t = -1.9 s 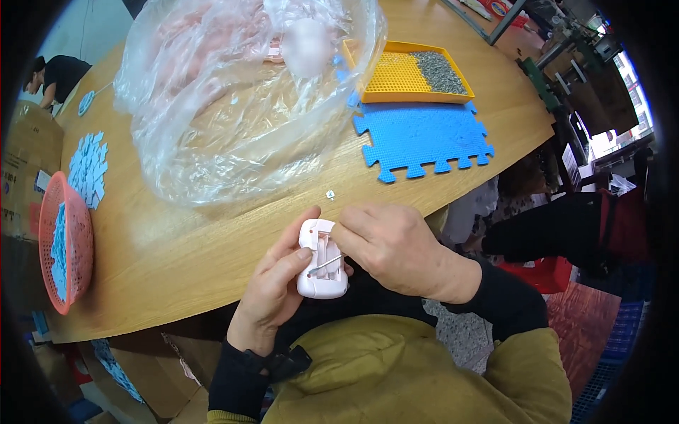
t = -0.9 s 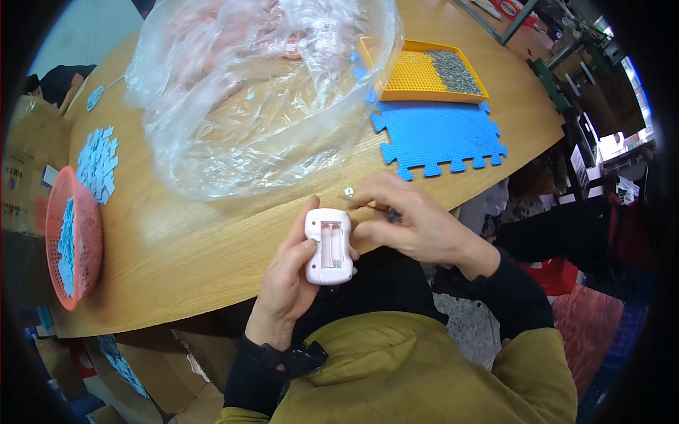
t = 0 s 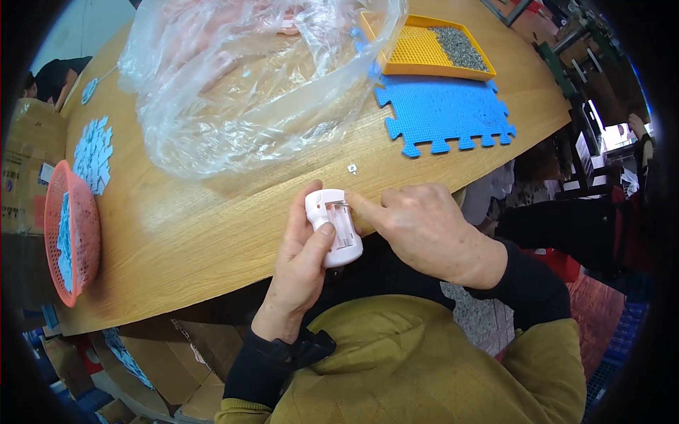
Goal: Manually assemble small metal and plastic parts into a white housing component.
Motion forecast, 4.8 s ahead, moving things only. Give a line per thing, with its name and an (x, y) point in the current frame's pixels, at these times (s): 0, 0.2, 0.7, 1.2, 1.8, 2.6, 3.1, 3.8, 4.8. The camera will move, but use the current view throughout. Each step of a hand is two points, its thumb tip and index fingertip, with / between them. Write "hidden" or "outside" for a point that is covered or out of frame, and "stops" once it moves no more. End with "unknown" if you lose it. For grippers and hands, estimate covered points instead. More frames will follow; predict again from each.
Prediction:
pale pink plastic battery housing: (334, 227) (338, 225) (330, 230) (334, 227) (333, 232) (296, 232) (329, 229) stops
small flat screwdriver: hidden hidden (353, 180) (356, 190) (352, 199) (349, 156) (344, 208) (337, 220) (336, 198)
small square metal battery contact: (352, 169) (352, 169) (352, 169) (352, 169) (352, 169) (334, 189) (320, 204) hidden hidden
left hand: (331, 222)/(321, 183) (336, 221)/(319, 182) (326, 228)/(310, 182) (340, 240)/(308, 181) (334, 248)/(334, 217) (272, 223)/(285, 194) (309, 218)/(318, 189) (313, 222)/(318, 191) (315, 218)/(322, 189)
right hand: (387, 220)/(358, 195) (381, 212)/(383, 205) (359, 206)/(352, 181) (346, 212)/(341, 188) (353, 223)/(360, 212) (359, 167)/(357, 158) (337, 213)/(338, 201) (344, 220)/(337, 211) (340, 210)/(344, 195)

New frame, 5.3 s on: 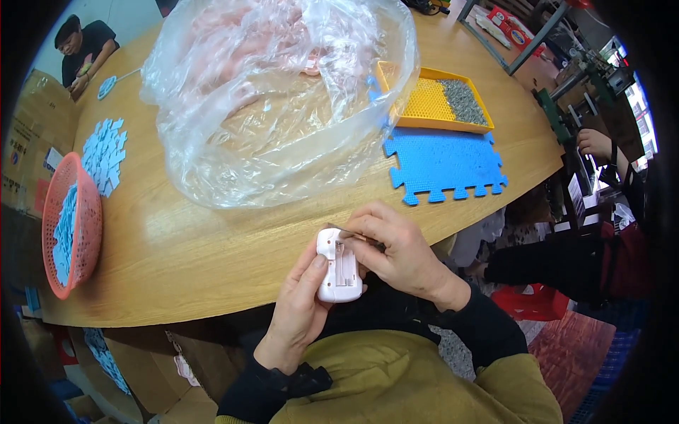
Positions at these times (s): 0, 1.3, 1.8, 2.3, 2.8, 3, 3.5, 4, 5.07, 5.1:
pale pink plastic battery housing: (338, 265) (340, 269) (305, 280) hidden hidden hidden hidden hidden hidden hidden
small flat screwdriver: (355, 235) (348, 249) (339, 252) (434, 210) (488, 183) (495, 175) (507, 161) (504, 162) (512, 165) (511, 164)
clear plastic bag of pink housings: (276, 87) (276, 87) (276, 87) (276, 87) (276, 87) (277, 57) (274, 55) (285, 67) (277, 89) (275, 90)
left hand: (323, 256)/(334, 231) (338, 260)/(351, 247) (291, 280)/(305, 261) (160, 365)/(138, 351) (290, 101)/(293, 48) (326, 75)/(346, 26) (295, 56)/(303, 53) (308, 8)/(306, 5) (206, 77)/(193, 62) (203, 82)/(190, 69)
right hand: (348, 247)/(348, 234) (346, 258)/(339, 244) (329, 270)/(321, 243) (374, 164)/(358, 151) (490, 194)/(485, 179) (505, 185)/(503, 173) (503, 160)/(501, 155) (502, 168)/(500, 164) stops

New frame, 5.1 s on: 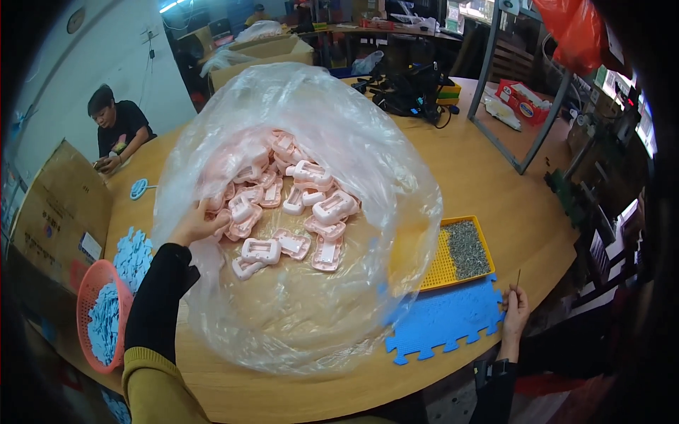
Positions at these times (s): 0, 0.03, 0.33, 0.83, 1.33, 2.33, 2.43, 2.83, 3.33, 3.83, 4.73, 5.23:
small flat screwdriver: (518, 284) (516, 283) (521, 283) (512, 265) (484, 272) hidden hidden hidden hidden hidden hidden hidden
clear plastic bag of pink housings: (297, 217) (295, 218) (308, 218) (319, 221) (291, 190) (317, 212) (313, 204) (308, 200) (301, 231) (305, 270) (311, 236) (308, 219)
left hand: (227, 221)/(215, 198) (225, 225)/(213, 204) (263, 245)/(251, 216) (401, 328)/(427, 304) (368, 316)/(374, 288) (242, 215)/(216, 169) (206, 205)/(177, 173) (205, 171)/(211, 167) (170, 203)/(179, 196) (246, 380)/(250, 339) (263, 325)/(259, 302) (324, 241)/(317, 220)
right hand: (512, 292)/(510, 286) (511, 292)/(509, 286) (516, 291)/(514, 285) (510, 269)/(506, 265) (489, 275)/(489, 267) (375, 168)/(387, 127) (383, 161)/(404, 127) (372, 145)/(371, 140) (401, 145)/(395, 135) (359, 321)/(352, 279) (388, 312)/(377, 282) (471, 333)/(471, 318)

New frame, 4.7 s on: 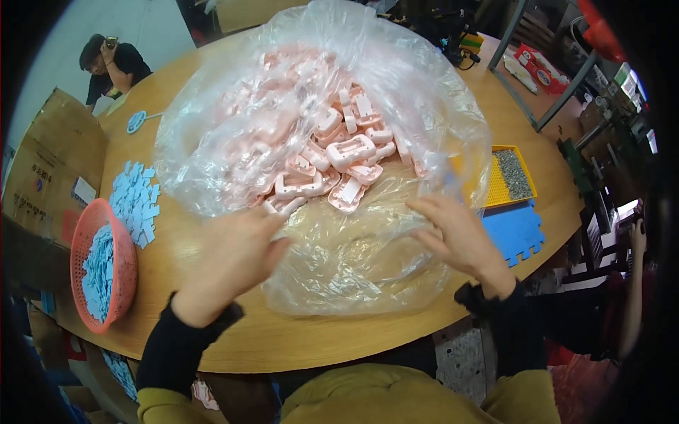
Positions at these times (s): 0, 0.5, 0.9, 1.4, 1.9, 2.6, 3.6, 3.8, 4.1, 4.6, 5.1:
pale pink plastic battery housing: hidden hidden (357, 156) (344, 321) (325, 339) (304, 339) (299, 224) (298, 178) (287, 277) (303, 327) (305, 329)
small flat screwdriver: hidden hidden (450, 292) (376, 289) (361, 328) (322, 312) (356, 196) (352, 184) (336, 220) (303, 295) hidden
clear plastic bag of pink housings: (327, 159) (324, 141) (324, 141) (324, 141) (324, 141) (324, 141) (301, 134) (293, 129) (301, 150) stops
left hand: (283, 250)/(278, 223) (349, 158)/(342, 136) (367, 172)/(358, 162) (329, 329)/(344, 287) (288, 359)/(288, 315) (293, 346)/(287, 342) (309, 212)/(308, 206) (294, 169)/(298, 172) (288, 279)/(285, 253) (305, 340)/(300, 307) (304, 336)/(302, 308)
right hand: (422, 236)/(413, 200) (506, 264)/(506, 247) (437, 298)/(434, 287) (361, 313)/(354, 275) (349, 352)/(335, 331) (315, 326)/(306, 316) (361, 204)/(357, 202) (361, 188)/(355, 185) (350, 238)/(334, 229) (307, 308)/(292, 294) (307, 311)/(295, 299)

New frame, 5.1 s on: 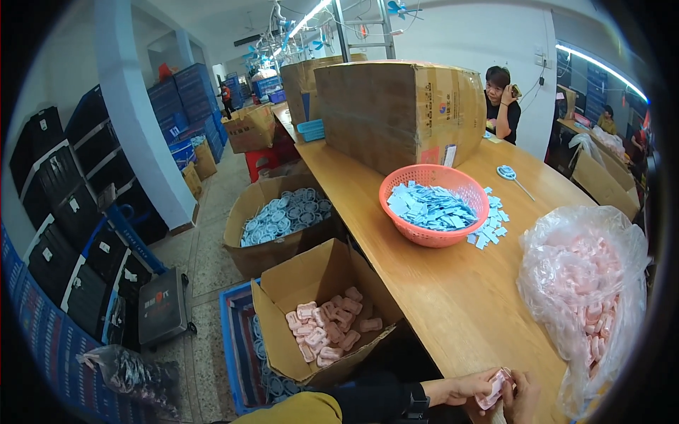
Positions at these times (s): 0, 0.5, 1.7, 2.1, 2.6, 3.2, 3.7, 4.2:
pale pink plastic battery housing: (493, 389) (492, 400) (490, 388) (493, 386) (494, 385) (523, 355) (519, 370) (507, 362)
small flat screwdriver: hidden hidden (512, 369) (518, 373) (519, 369) (531, 366) (540, 364) (522, 369)
left hand: (497, 390)/(512, 378) (501, 396)/(512, 389) (486, 393)/(505, 366) (489, 391)/(508, 363) (489, 389)/(510, 363) (520, 363)/(536, 334) (517, 366)/(526, 344) (513, 356)/(517, 352)
right hand: (508, 383)/(512, 371) (511, 393)/(516, 382) (508, 375)/(512, 368) (508, 377)/(508, 368) (507, 370)/(507, 366) (547, 357)/(545, 353) (532, 367)/(530, 366) (522, 376)/(525, 365)

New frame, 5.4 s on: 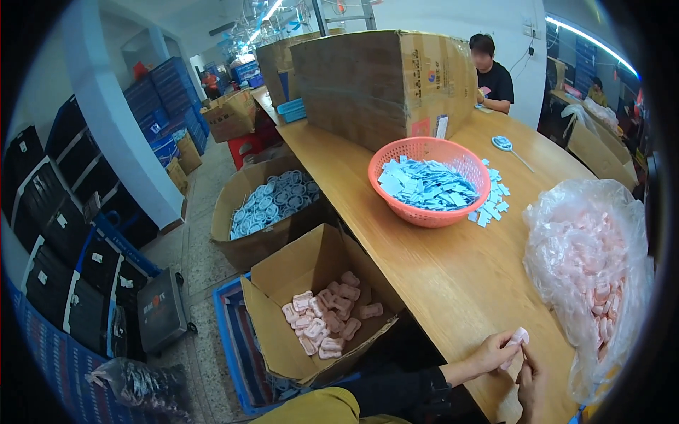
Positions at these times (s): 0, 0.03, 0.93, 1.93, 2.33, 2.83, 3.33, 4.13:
pale pink plastic battery housing: (515, 346) (515, 346) (522, 367) (523, 364) (521, 360) (513, 362) (506, 371) (507, 369)
small flat screwdriver: (525, 358) (526, 358) (530, 385) (542, 366) (538, 361) (552, 365) (531, 361) (532, 360)
left hand: (517, 345)/(523, 342) (517, 345)/(523, 342) (528, 370)/(526, 371) (525, 369)/(522, 371) (523, 366)/(520, 367) (510, 358)/(518, 333) (509, 366)/(516, 345) (508, 366)/(516, 344)
right hand: (527, 364)/(528, 344) (527, 365)/(527, 346) (531, 386)/(527, 373) (530, 374)/(529, 370) (527, 370)/(526, 366) (540, 367)/(539, 370) (526, 367)/(531, 363) (526, 364)/(527, 359)

